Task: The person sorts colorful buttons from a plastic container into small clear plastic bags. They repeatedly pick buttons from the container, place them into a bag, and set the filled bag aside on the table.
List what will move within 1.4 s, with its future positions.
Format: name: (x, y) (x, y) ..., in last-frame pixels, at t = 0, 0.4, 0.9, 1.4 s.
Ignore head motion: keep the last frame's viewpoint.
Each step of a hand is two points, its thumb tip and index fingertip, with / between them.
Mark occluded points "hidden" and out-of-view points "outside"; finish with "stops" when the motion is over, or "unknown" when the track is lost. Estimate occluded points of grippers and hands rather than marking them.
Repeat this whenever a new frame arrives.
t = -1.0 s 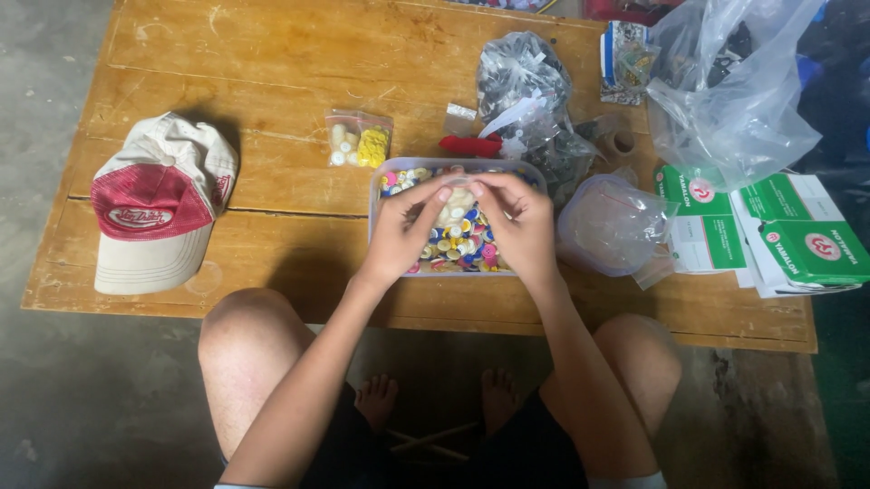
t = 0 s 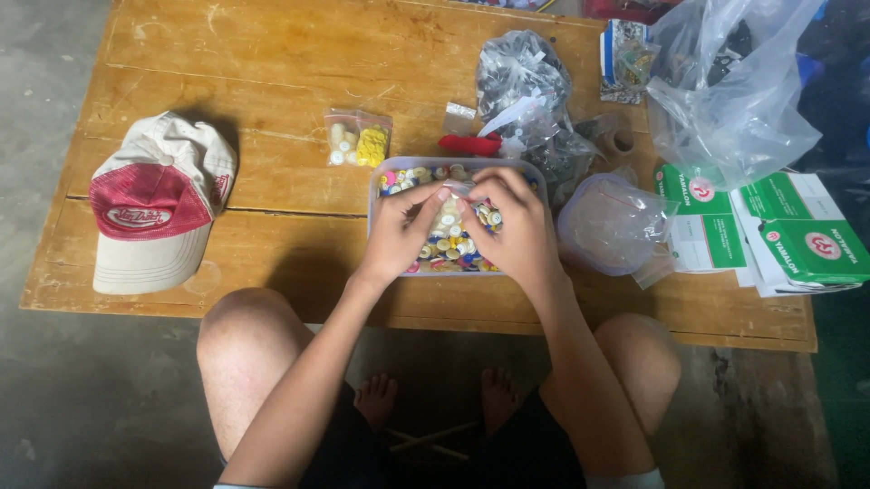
small clear bag of white buttons: (450, 209) (447, 212) (449, 210) (352, 143)
left hand: (443, 194)/(460, 182) (445, 190)/(460, 181) (441, 197)/(454, 197) (335, 132)/(343, 138)
right hand: (463, 202)/(472, 202) (461, 201)/(464, 198) (461, 201)/(462, 190) (470, 197)/(465, 184)

